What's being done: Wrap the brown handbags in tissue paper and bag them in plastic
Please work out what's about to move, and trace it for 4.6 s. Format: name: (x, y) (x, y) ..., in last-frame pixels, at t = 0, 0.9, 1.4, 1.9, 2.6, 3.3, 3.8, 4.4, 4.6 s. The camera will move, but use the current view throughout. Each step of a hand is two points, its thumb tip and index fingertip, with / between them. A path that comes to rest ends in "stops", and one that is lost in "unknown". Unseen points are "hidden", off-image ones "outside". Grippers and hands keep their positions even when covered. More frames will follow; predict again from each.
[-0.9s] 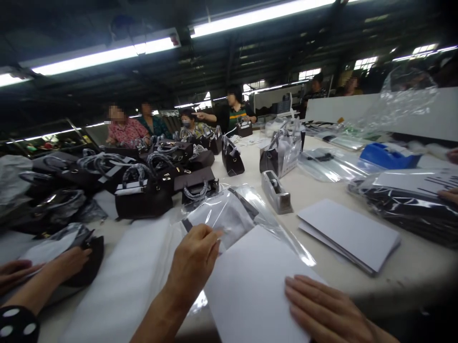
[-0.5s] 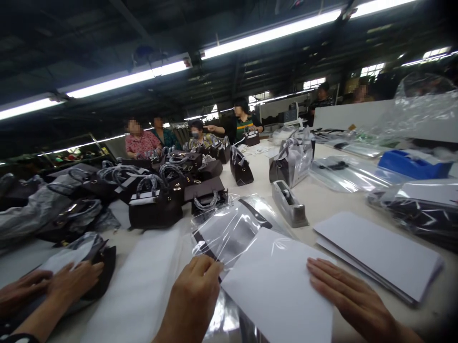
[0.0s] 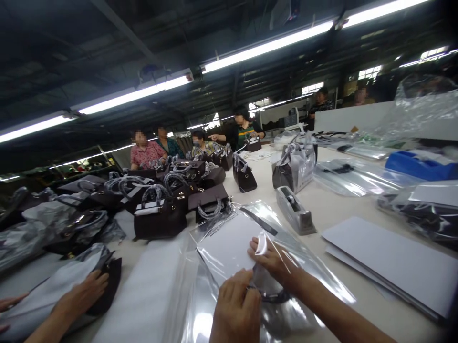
white paper sheet: (233, 248) (234, 246) (234, 246) (234, 246) (237, 227) (235, 228) (233, 227) (228, 221) (230, 218)
brown cardboard sheet: (390, 259) (382, 245) hidden hidden (396, 334) (313, 276) (291, 265) (264, 250) (255, 246)
clear plastic bag: (240, 267) (242, 256) (245, 260) (247, 264) (248, 255) (246, 260) (244, 258) (237, 257) (238, 246)
brown handbag in tissue: (243, 262) (243, 262) (243, 262) (243, 262) (242, 238) (242, 237) (240, 237) (232, 235) (234, 231)
left hand: (251, 298)/(261, 299) (275, 308)/(281, 288) unknown
right hand: (259, 261)/(250, 255) (369, 260)/(366, 251) unknown

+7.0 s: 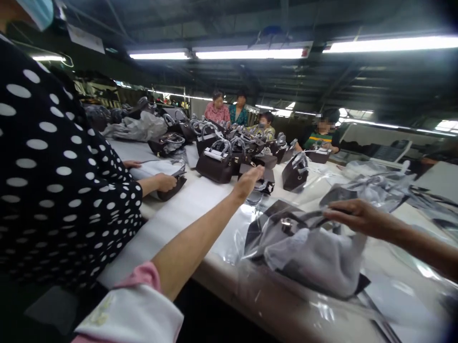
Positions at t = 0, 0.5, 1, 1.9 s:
clear plastic bag: (304, 252) (308, 251) (311, 250) (329, 263)
brown handbag in tissue: (304, 250) (307, 247) (309, 245) (321, 256)
mauve branded insert: hidden (301, 271) (294, 271) (320, 286)

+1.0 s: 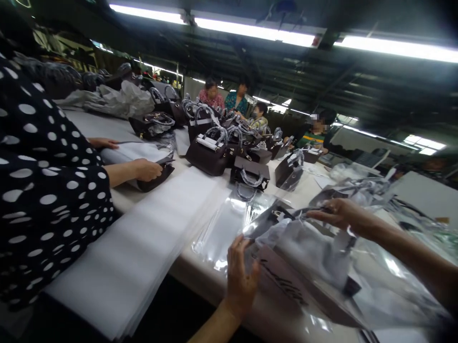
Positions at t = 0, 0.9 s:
clear plastic bag: (315, 262) (340, 283)
brown handbag in tissue: (311, 255) (331, 274)
mauve branded insert: (293, 284) (330, 312)
left hand: (255, 259)/(250, 244) (287, 261)/(281, 266)
right hand: (308, 213)/(317, 220) (341, 210)/(330, 210)

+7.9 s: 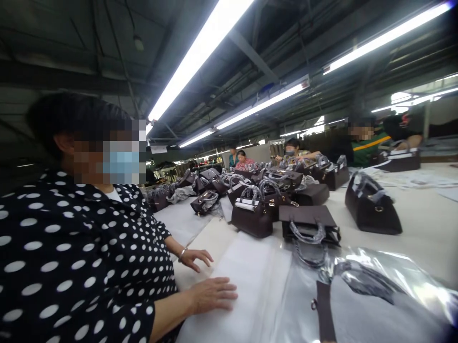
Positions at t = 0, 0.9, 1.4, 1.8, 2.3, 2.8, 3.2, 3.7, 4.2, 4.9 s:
brown handbag in tissue: (379, 314) outside outside outside outside outside outside outside outside outside
left hand: (235, 292)/(239, 306) outside outside outside outside outside outside outside outside outside

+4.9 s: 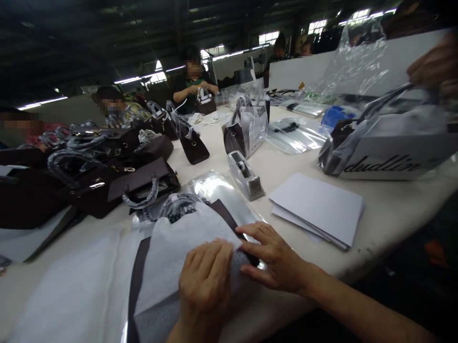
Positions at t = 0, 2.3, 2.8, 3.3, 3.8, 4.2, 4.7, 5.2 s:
brown handbag in tissue: (188, 272) (180, 263) (182, 271) (177, 270) (178, 276) (181, 272) (180, 272) (179, 277)
piece of clear tape: hidden (255, 188) (227, 246) (221, 263) (233, 267) hidden hidden hidden
left hand: (224, 260)/(233, 250) (224, 284)/(227, 267) (223, 288)/(226, 268) (226, 284)/(230, 266) (224, 284)/(230, 262) (227, 286)/(234, 264) (227, 286)/(234, 266) (215, 316)/(219, 299)
right hand: (243, 272)/(236, 248) (256, 186)/(258, 191) (230, 246)/(241, 249) (225, 266)/(228, 270) (234, 272)/(238, 248) (258, 285)/(254, 272) (252, 296)/(236, 299) outside/(186, 272)

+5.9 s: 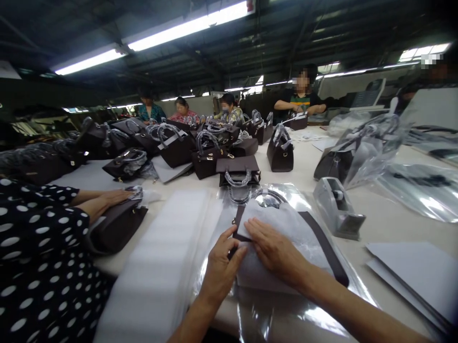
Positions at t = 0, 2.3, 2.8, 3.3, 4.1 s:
brown handbag in tissue: (283, 243) hidden hidden hidden (273, 239)
piece of clear tape: hidden hidden (356, 209) (364, 231) (256, 259)
right hand: (257, 241)/(245, 227) (361, 194)/(360, 197) (361, 207)/(364, 211) (361, 227)/(365, 234) (258, 257)/(265, 272)

